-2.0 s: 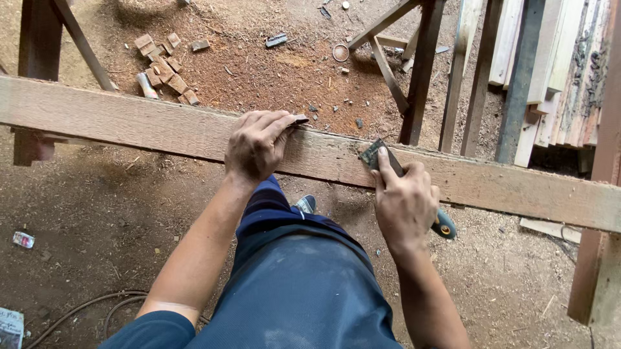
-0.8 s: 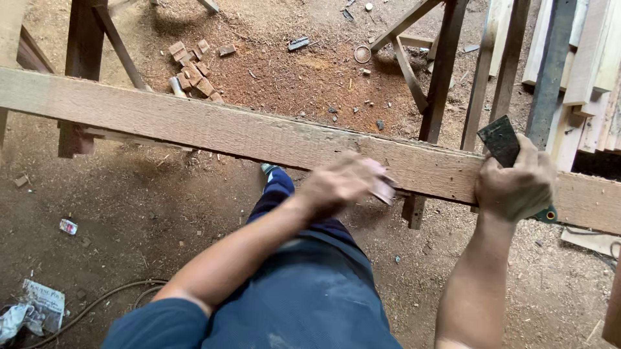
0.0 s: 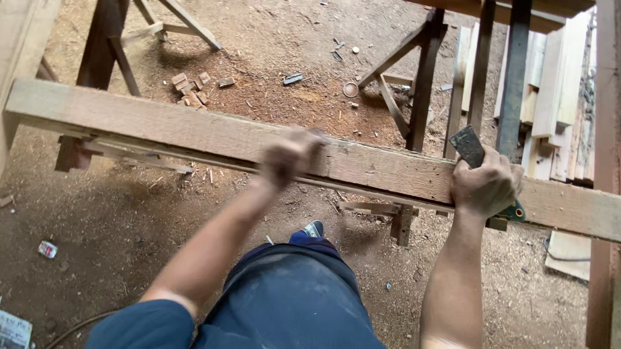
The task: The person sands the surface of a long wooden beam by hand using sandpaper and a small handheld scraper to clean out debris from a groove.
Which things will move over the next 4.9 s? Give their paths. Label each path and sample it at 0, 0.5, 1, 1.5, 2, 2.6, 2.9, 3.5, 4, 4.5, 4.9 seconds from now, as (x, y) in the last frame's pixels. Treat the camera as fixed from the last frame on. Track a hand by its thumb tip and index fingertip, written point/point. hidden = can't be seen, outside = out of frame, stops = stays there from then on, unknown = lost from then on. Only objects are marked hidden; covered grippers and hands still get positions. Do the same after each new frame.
scraper with blue and orange handle: (490, 174) (489, 168) (485, 172) (504, 170) (498, 167) (493, 168) (495, 168) (494, 170) (503, 165) (506, 136) hidden
folded piece of sandpaper: (314, 140) (371, 156) (299, 144) (180, 113) (197, 108) (240, 115) (355, 138) (382, 139) (225, 114) (246, 125) (268, 134)
left hand: (318, 143)/(315, 142) (352, 151)/(347, 163) (294, 145)/(286, 157) (193, 119)/(199, 121) (216, 115)/(215, 122) (259, 123)/(258, 123) (341, 139)/(333, 147) (373, 144)/(370, 139) (241, 118)/(237, 117) (240, 133)/(242, 143) (258, 129)/(256, 143)
right hand: (479, 158)/(482, 155) (474, 151)/(474, 155) (478, 156)/(478, 160) (495, 161)/(493, 158) (486, 154)/(488, 157) (481, 152)/(482, 161) (483, 152)/(482, 159) (482, 155)/(480, 161) (492, 154)/(491, 155) (499, 154)/(503, 154) (485, 137)/(492, 134)

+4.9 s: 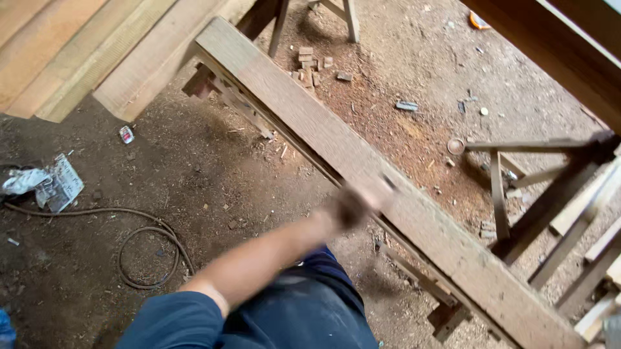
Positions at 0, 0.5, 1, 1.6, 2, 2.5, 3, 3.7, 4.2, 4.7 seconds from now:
scraper with blue and orange handle: hidden hidden hidden hidden hidden (353, 173) (354, 174) (349, 171) (341, 167) (327, 148)
folded piece of sandpaper: (385, 185) (299, 109) (272, 90) (287, 90) (372, 194) (309, 137) (313, 148) (245, 85) (229, 78) (246, 83)
left hand: (380, 177)/(368, 184) (309, 115)/(304, 123) (288, 99)/(286, 108) (298, 84)/(296, 93) (363, 185)/(353, 189) (307, 139)/(297, 152) (300, 148)/(296, 158) (255, 86)/(248, 108) (234, 80)/(233, 101) (260, 97)/(257, 109)

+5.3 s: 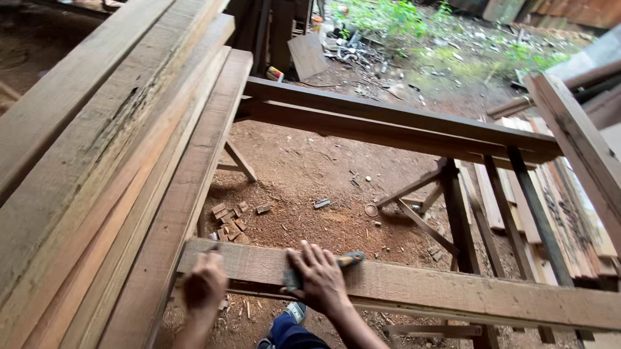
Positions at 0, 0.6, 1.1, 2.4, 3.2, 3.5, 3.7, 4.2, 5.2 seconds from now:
scraper with blue and orange handle: (325, 268) (375, 282) (390, 284) (619, 295) outside stops
folded piece of sandpaper: (213, 251) (229, 249) (305, 268) (294, 250) (311, 276) (292, 273) (242, 273) (237, 262) (267, 261)
left hand: (225, 259)/(224, 267) (236, 257)/(232, 253) (303, 266)/(299, 265) (295, 257)/(288, 257) (311, 278)/(314, 283) (308, 277)/(307, 284) (297, 263)/(297, 269) (285, 261)/(283, 265) (270, 268)/(269, 266)
right hand: (284, 291)/(294, 249) (330, 297)/(345, 253) (348, 298)/(363, 250) (613, 300)/outside (372, 323)/(383, 263) (379, 320)/(387, 261) (379, 324)/(387, 264) (379, 313)/(395, 260) (287, 308)/(296, 247)

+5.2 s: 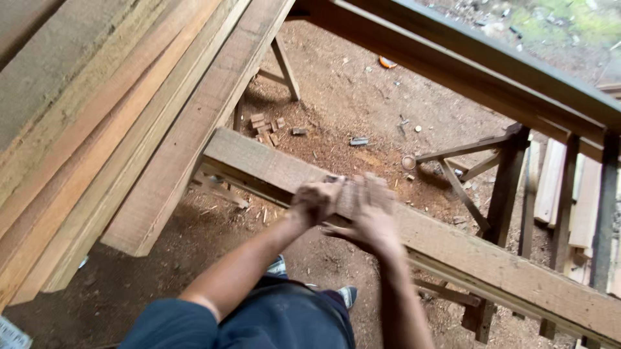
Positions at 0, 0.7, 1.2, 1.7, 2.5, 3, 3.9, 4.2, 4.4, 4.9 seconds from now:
folded piece of sandpaper: (333, 182) (210, 119) (337, 184) (322, 171) hidden hidden hidden hidden hidden hidden
left hand: (335, 189)/(331, 188) (229, 132)/(222, 128) (336, 210)/(336, 202) (302, 152)/(295, 134) (322, 179)/(333, 162) (325, 199)/(339, 171) (388, 248)/(398, 209) (428, 226)/(430, 187) (417, 225)/(419, 194) (419, 225)/(424, 196)
right hand: (338, 230)/(365, 178) (293, 199)/(311, 153) (335, 190)/(343, 168) (292, 182)/(319, 160) (437, 226)/(461, 232) (439, 230)/(461, 231) (481, 252)/(508, 241) (435, 241)/(457, 219) (521, 260)/(550, 264) (522, 278)/(547, 275)

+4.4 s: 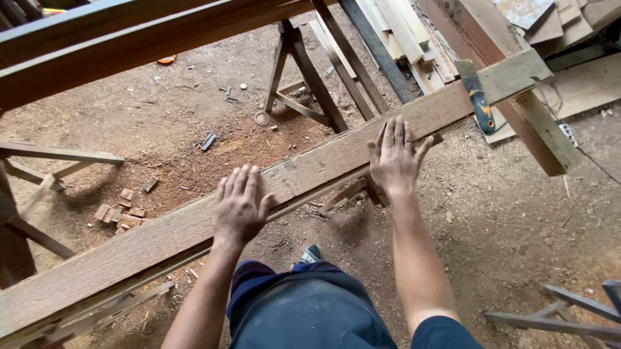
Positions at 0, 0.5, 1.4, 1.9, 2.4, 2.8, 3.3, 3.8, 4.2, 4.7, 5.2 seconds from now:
left hand: (269, 194)/(250, 169) (269, 193)/(253, 168) (284, 212)/(265, 171) (286, 212)/(263, 167) (286, 210)/(263, 167) (287, 210)/(264, 168) (286, 208)/(264, 167) (301, 204)/(273, 156) (297, 200)/(277, 161) stops
right hand: (355, 144)/(381, 122) (373, 152)/(388, 130) (302, 194)/(320, 146) (299, 191)/(319, 155) (317, 176)/(344, 136) (341, 166)/(375, 124) (311, 201)/(336, 149) (315, 194)/(332, 150) (332, 179)/(351, 136) (305, 200)/(323, 150) (324, 169)/(337, 138)

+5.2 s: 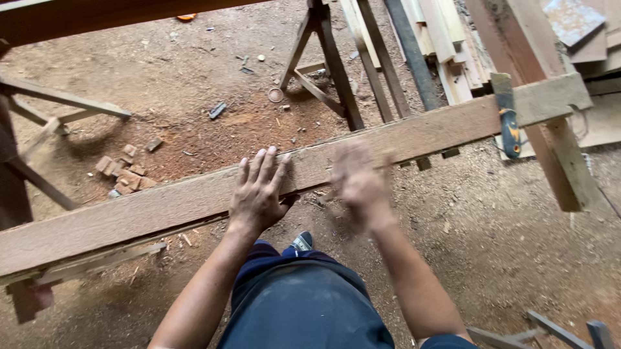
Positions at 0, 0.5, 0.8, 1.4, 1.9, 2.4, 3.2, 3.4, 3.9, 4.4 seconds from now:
folded piece of sandpaper: hidden hidden hidden (303, 166) (341, 165) (382, 164) (340, 175) (329, 178) (301, 185) (349, 164)
left hand: (297, 197)/(286, 155) (300, 198)/(281, 155) (301, 198)/(281, 154) (302, 202)/(275, 153) (281, 196)/(280, 156) (296, 197)/(279, 157) (296, 196)/(273, 154) (294, 195)/(274, 153) (290, 202)/(274, 153) (267, 209)/(253, 154)
right hand: (331, 170)/(350, 138) (364, 146)/(378, 121) (343, 161)/(351, 134) (291, 199)/(303, 162) (320, 195)/(340, 149) (353, 173)/(393, 145) (374, 169)/(377, 150) (338, 184)/(333, 167) (303, 194)/(299, 178) (354, 168)/(357, 165)

